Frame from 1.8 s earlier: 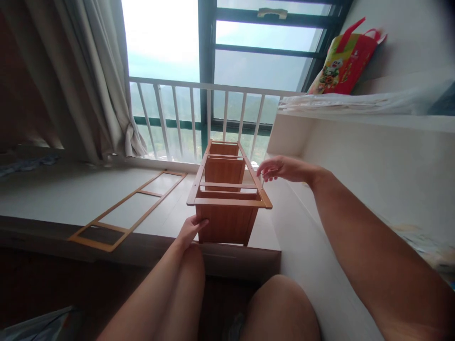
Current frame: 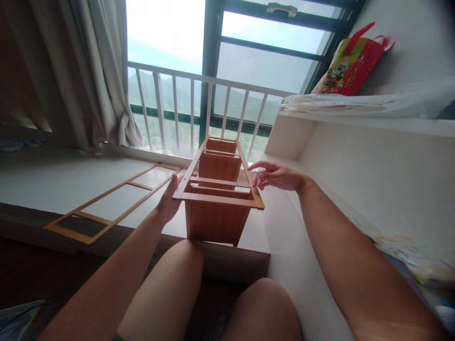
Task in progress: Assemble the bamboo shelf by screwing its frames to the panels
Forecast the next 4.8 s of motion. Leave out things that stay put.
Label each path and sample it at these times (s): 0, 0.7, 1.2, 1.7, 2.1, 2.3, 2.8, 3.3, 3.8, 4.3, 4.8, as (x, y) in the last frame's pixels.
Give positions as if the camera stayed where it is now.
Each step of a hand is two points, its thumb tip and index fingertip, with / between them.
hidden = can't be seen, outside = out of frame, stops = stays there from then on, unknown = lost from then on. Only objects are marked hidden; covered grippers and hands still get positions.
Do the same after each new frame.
left hand: (176, 174)/(197, 178) (193, 177)/(198, 182) (194, 177)/(198, 182) (193, 178)/(199, 182) (192, 178)/(198, 182) (192, 178)/(197, 182) (194, 177)/(198, 182) (193, 177)/(199, 182) (194, 178)/(199, 182) (194, 177)/(198, 182) (184, 174)/(196, 182)
right hand: (261, 177)/(249, 172) (260, 177)/(251, 175) (260, 176)/(255, 175) (260, 177)/(255, 175) (260, 176)/(249, 173) (260, 176)/(252, 179) (259, 178)/(254, 179) (259, 178)/(255, 179) (258, 177)/(256, 179) (258, 176)/(255, 178) (258, 177)/(261, 182)

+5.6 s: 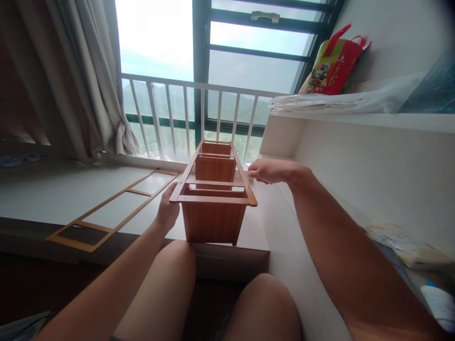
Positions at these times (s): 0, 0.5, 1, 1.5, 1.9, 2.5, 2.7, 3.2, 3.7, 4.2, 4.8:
left hand: (186, 189)/(188, 188) (185, 188)/(187, 188) (185, 188)/(187, 187) (179, 181)/(191, 188) stops
right hand: (242, 177)/(259, 181) (245, 177)/(257, 181) (244, 175)/(254, 178) (243, 173)/(253, 178) (242, 173)/(253, 178) (245, 173)/(256, 176) (243, 172)/(255, 178) (249, 181)/(243, 180) (247, 179)/(246, 179) (248, 178)/(247, 179) (240, 178)/(261, 184)

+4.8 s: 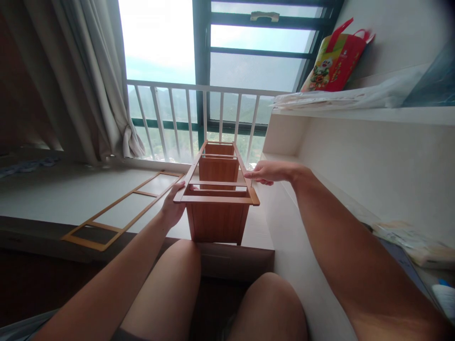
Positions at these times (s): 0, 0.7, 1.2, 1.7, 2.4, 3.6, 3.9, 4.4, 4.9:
metal hex key: (251, 179) (251, 169) (252, 166) hidden hidden hidden hidden hidden hidden
small metal screw: hidden hidden hidden hidden hidden (257, 166) (191, 173) (182, 183) (182, 184)
left hand: (185, 183)/(193, 189) (184, 182)/(194, 188) (188, 193)/(191, 187) (186, 208)/(189, 212) (184, 207)/(186, 213) (184, 203)/(193, 203) (190, 212)/(195, 209) (192, 216)/(195, 215) (192, 216)/(196, 216)
right hand: (243, 177)/(264, 182) (249, 164)/(259, 171) (256, 163)/(263, 172) (280, 136)/(273, 138) (312, 193)/(309, 192) (253, 165)/(257, 167) (188, 173)/(188, 175) (179, 181)/(179, 184) (176, 182)/(181, 185)

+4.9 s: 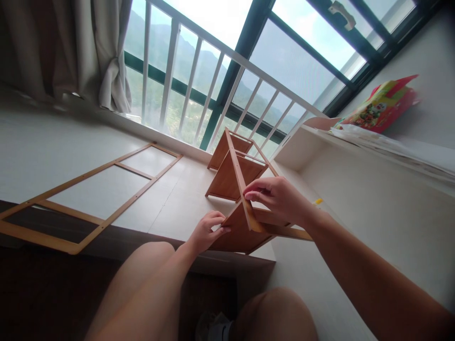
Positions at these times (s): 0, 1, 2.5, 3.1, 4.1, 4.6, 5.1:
metal hex key: hidden hidden (204, 279) (262, 191) (260, 192) (267, 193) (267, 195)
left hand: (229, 229)/(230, 229) (229, 230)/(228, 226) (208, 277)/(190, 302) (264, 187)/(253, 195) (263, 186)/(253, 193) (269, 188)/(259, 196) (270, 189)/(260, 196)
right hand: (246, 196)/(246, 199) (257, 185)/(268, 199) (229, 279)/(207, 252) (200, 312)/(189, 293) (196, 330)/(183, 302) unknown

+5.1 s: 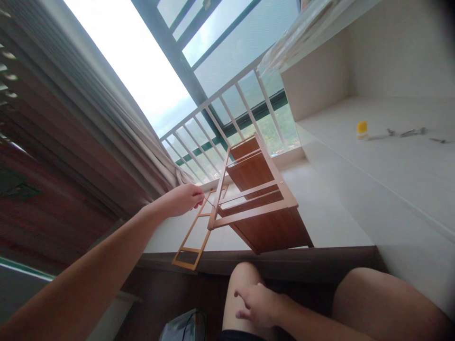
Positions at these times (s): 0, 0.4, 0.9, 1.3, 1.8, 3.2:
left hand: (204, 198)/(200, 207) (204, 197)/(201, 206) (204, 197)/(200, 207) (204, 197)/(200, 206) (203, 196)/(199, 205) (197, 193)/(207, 196)

